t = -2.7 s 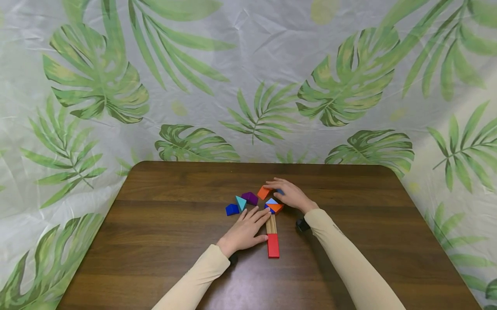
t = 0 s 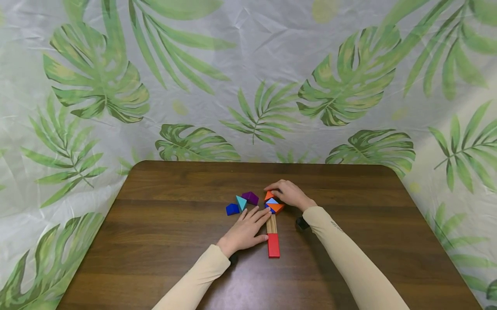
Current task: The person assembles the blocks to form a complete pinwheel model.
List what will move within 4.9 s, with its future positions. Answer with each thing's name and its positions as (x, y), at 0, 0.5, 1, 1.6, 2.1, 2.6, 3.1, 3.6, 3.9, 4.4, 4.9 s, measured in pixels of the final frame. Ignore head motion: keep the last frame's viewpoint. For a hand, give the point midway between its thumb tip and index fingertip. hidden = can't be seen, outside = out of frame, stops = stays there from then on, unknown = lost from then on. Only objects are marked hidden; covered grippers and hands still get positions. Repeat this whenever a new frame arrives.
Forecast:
right hand: (271, 190) (272, 191) (272, 190) (274, 192) (274, 193) (272, 192) (272, 192) (271, 193) (271, 193) (277, 189) (285, 188)

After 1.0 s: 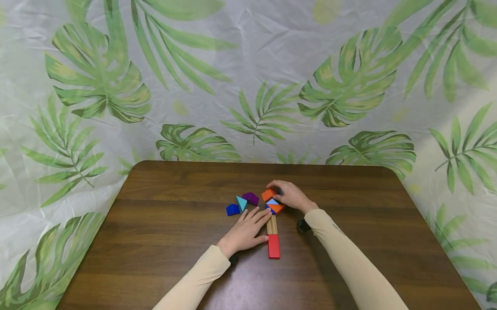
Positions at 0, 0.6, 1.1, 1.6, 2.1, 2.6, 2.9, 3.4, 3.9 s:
right hand: (273, 191) (274, 192) (274, 194) (273, 193) (273, 193) (272, 193) (271, 194) (278, 189) (286, 189)

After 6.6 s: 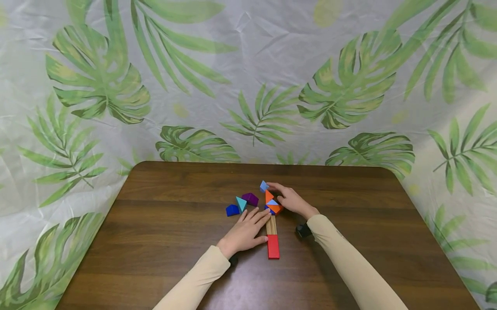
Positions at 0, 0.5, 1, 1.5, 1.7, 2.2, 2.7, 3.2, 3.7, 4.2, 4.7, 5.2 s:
light blue triangular block: (264, 186) (265, 186) (265, 186) (265, 186) (265, 186) (265, 186) (265, 186) (266, 187) (258, 187) (258, 192) (258, 197) (257, 200)
purple hexagonal block: (251, 199) (251, 199) (251, 199) (250, 199) (250, 198) (245, 195) (242, 193) (240, 192) stops
right hand: (275, 189) (279, 192) (280, 196) (276, 208) (274, 210) stops

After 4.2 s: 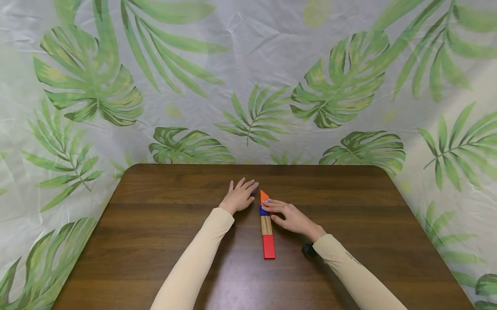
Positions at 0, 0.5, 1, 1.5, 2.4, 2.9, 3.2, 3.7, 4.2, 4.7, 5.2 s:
light blue triangular block: (253, 192) (253, 197) (252, 200) (253, 201) (251, 203) (252, 204) (251, 204) (250, 205) (249, 204) (251, 207) (254, 210)
left hand: (259, 190) (259, 195) (257, 198) (259, 201) (259, 203) (259, 204) (258, 204) (256, 203) (256, 201) (254, 200) (255, 206)

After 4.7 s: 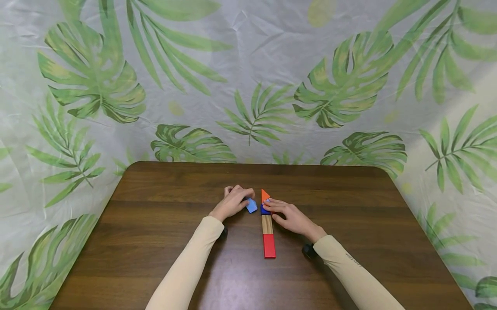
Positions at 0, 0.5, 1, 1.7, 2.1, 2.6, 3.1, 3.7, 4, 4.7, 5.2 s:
light blue triangular block: (252, 206) (255, 209) (256, 210) (255, 204) (256, 205) (258, 201) stops
left hand: (256, 200) (256, 205) (258, 209) (259, 205) (258, 209) (261, 206) (261, 206) (262, 207) (261, 207) (241, 199) (238, 201)

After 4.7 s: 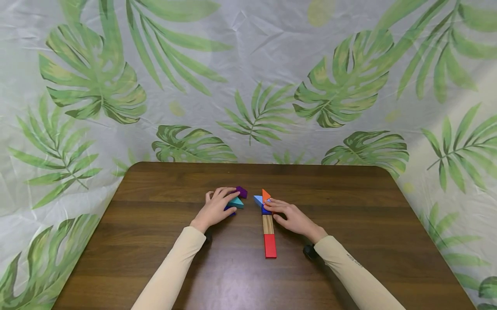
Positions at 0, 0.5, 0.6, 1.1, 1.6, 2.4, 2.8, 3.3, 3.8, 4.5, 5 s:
teal triangular block: (236, 202) (235, 202) (235, 203) (243, 204) (246, 205) (249, 204) (254, 201) stops
left hand: (242, 200) (239, 201) (240, 201) (247, 201) (246, 207) (250, 212) (255, 212) (257, 212) (257, 212) (257, 213) (246, 207)

